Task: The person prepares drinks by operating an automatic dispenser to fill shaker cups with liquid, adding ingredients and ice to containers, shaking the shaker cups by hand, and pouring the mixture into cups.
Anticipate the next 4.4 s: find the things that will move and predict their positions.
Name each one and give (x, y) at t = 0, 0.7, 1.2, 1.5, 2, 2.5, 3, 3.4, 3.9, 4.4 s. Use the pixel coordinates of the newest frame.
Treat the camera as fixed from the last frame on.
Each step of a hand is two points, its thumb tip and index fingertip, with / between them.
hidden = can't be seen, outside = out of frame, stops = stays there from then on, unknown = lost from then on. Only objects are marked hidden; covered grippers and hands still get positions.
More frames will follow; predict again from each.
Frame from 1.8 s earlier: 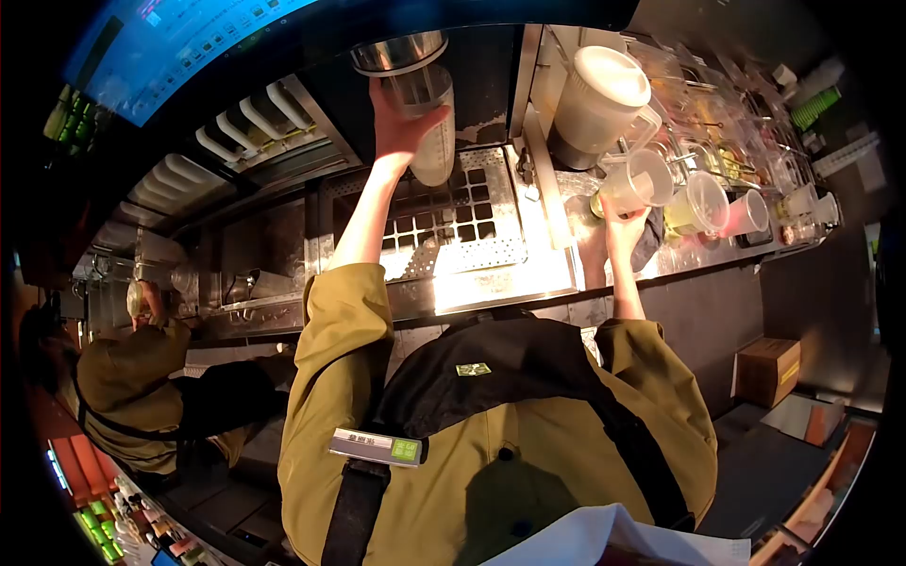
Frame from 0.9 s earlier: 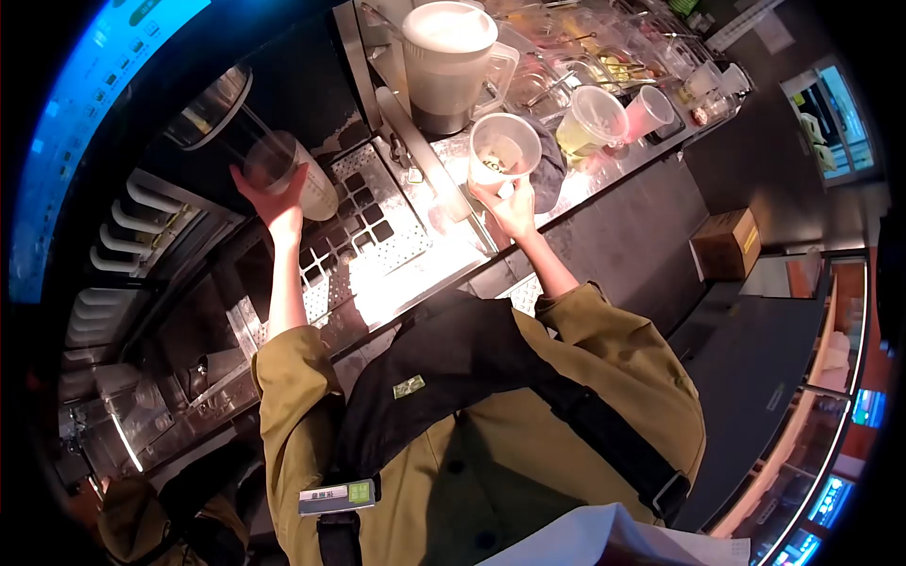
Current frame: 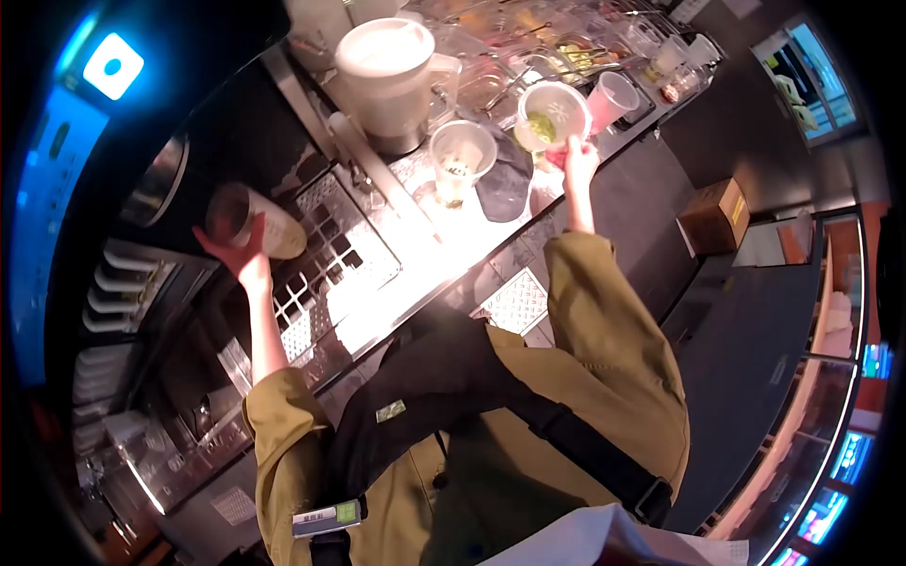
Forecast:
clear graduated shaker cup: (256, 222) (256, 223) (255, 222) (257, 222) (253, 222) (252, 222) (248, 225) (246, 224) (255, 206) (246, 198)
measuring jug with green fruit: (549, 120) (569, 138) (570, 162) (576, 159) (573, 150) (568, 132) (564, 124) stops
left hand: (261, 217)/(197, 227) (262, 216)/(202, 225) (261, 214)/(201, 223) (262, 213)/(203, 222) (263, 213)/(202, 223) (264, 214)/(204, 223) (267, 213)/(203, 222) (262, 207)/(201, 220) (276, 192)/(211, 202) (275, 191)/(208, 201)
right hand: (571, 133)/(567, 141) (591, 156)/(585, 164) (617, 152)/(605, 162) (621, 150)/(606, 154) (617, 147)/(599, 151) (584, 138)/(568, 141) (508, 189)/(530, 166) (432, 185)/(469, 150) stops

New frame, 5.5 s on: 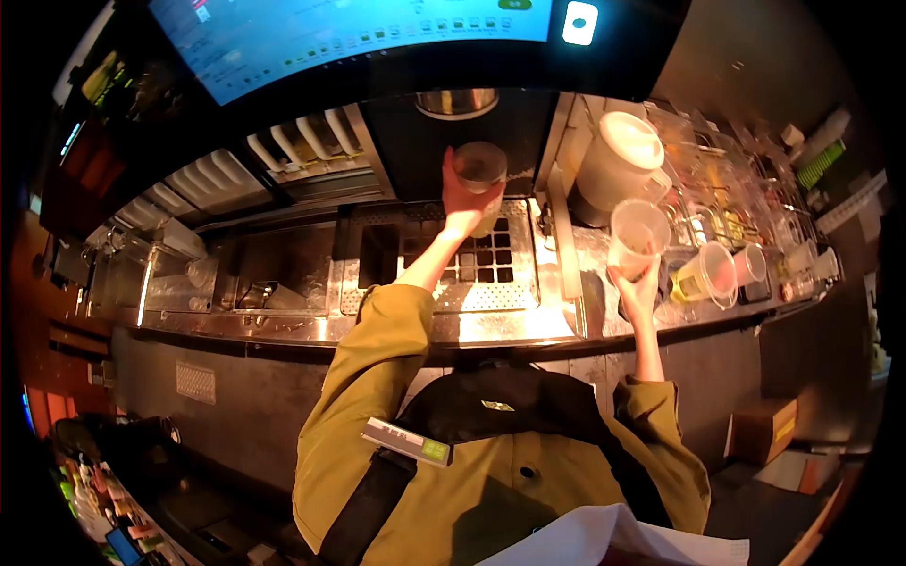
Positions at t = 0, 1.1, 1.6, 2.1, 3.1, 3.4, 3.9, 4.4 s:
clear graduated shaker cup: (480, 184) (377, 359) (253, 428) (305, 437) (468, 429) (447, 444) (443, 449) (397, 453)
translucent plastic cup with logo: (637, 238) (341, 348) (241, 404) (628, 319) (614, 255) (614, 265) (625, 252) (625, 252)
left hand: (503, 186)/(447, 148) (414, 385)/(337, 293) (270, 437)/(209, 386) (305, 452)/(241, 409) (460, 455)/(379, 452) (438, 469)/(357, 472) (422, 473)/(353, 476) (388, 461)/(322, 472)
right hand: (612, 269)/(650, 239) (390, 342)/(286, 346) (280, 402)/(224, 387) (583, 328)/(624, 310) (609, 273)/(635, 252) (605, 293)/(632, 258) (690, 290)/(735, 284) (767, 282)/(783, 258)

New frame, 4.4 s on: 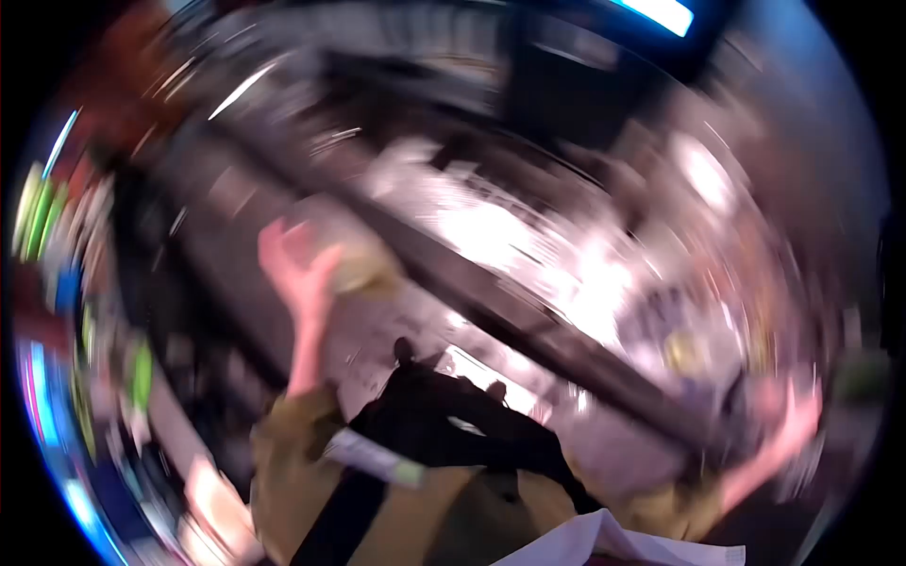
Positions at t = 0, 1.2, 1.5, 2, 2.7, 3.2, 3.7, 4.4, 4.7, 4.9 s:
clear graduated shaker cup: (344, 252) (152, 198) (149, 172) (153, 160) (227, 108) (251, 89) stops
left hand: (332, 253)/(279, 223) (149, 181)/(133, 202) (144, 153)/(131, 176) (151, 145)/(137, 161) (220, 101)/(212, 95) (253, 74)/(232, 77) (254, 77)/(226, 81) (188, 159)/(187, 165) (196, 180)/(195, 183) (207, 114)/(207, 115)
right hand: (760, 371)/(785, 364) (182, 94)/(187, 79) (176, 94)/(182, 79) (165, 98)/(170, 93) (276, 137)/(285, 134) (443, 121)/(460, 118) (430, 30)/(444, 17) (317, 127)/(323, 126) (328, 144)/(345, 136) (345, 133)/(352, 138)

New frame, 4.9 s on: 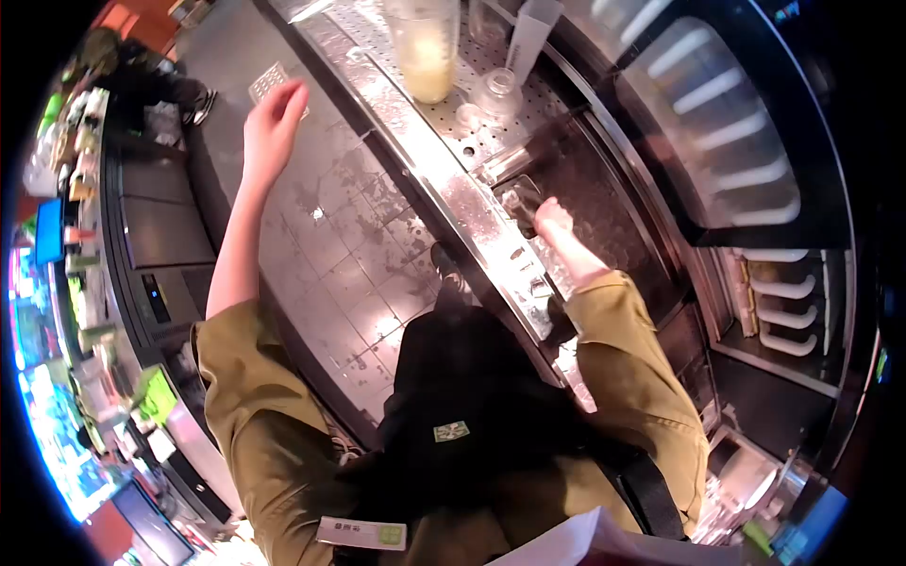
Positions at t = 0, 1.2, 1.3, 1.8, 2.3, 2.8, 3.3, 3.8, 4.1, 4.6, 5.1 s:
translucent plastic cup with logo: (697, 506) (697, 506) (697, 506) (697, 506) (697, 506) (697, 506) (697, 506) (702, 460) (447, 289) outside outside
metal ice scoop: (524, 202) (603, 179) (592, 111) (512, 19) (515, 42) (549, 206) hidden hidden hidden hidden (528, 207)
clear domed shaker lid: (497, 95) (497, 95) (497, 95) (497, 95) (497, 95) (497, 95) (497, 95) (497, 95) (497, 95) (494, 87) (500, 28)
left hand: (305, 93)/(302, 86) outside outside outside outside (432, 120)/(442, 97) (653, 340)/(667, 326) (653, 484)/(682, 444) (481, 324)/(420, 264) outside (341, 18)/(323, 2)
right hand: (548, 203)/(549, 208) (641, 185)/(637, 195) (635, 117)/(631, 128) (565, 13)/(571, 23) (552, 42)/(553, 55) (562, 207)/(568, 212) (681, 483)/(679, 500) (682, 469)/(714, 461) (558, 309)/(576, 258) (495, 89)/(525, 73) outside

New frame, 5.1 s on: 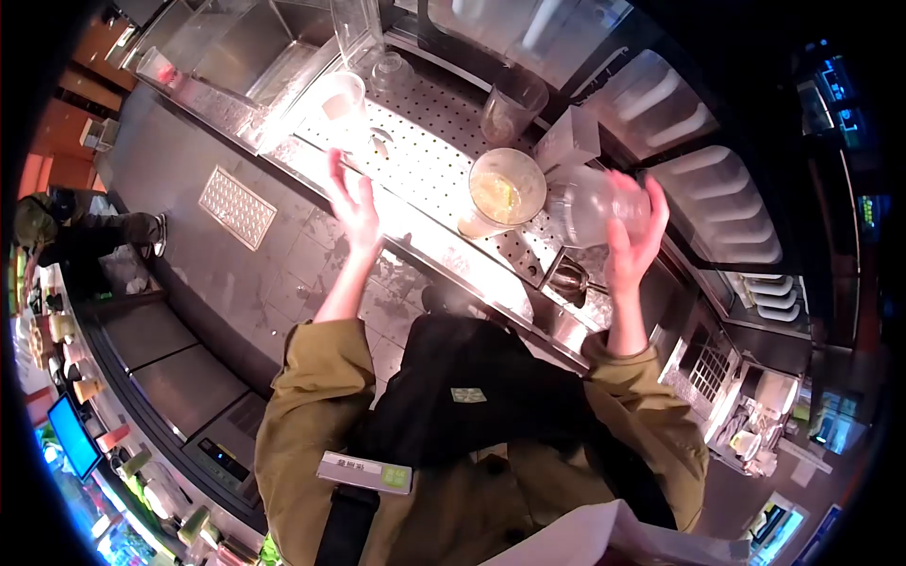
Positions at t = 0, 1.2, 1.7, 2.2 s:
clear graduated shaker cup: (503, 192) (457, 268) (399, 463) (262, 484)
clear domed shaker lid: (592, 207) (521, 375) (491, 461) (404, 486)
left hand: (372, 176)/(331, 152) (402, 256)/(446, 212) (307, 501)/(367, 413) (147, 428)/(153, 325)
right hand: (609, 216)/(646, 176) (536, 432)/(533, 362) (467, 493)/(483, 468) (403, 516)/(417, 527)

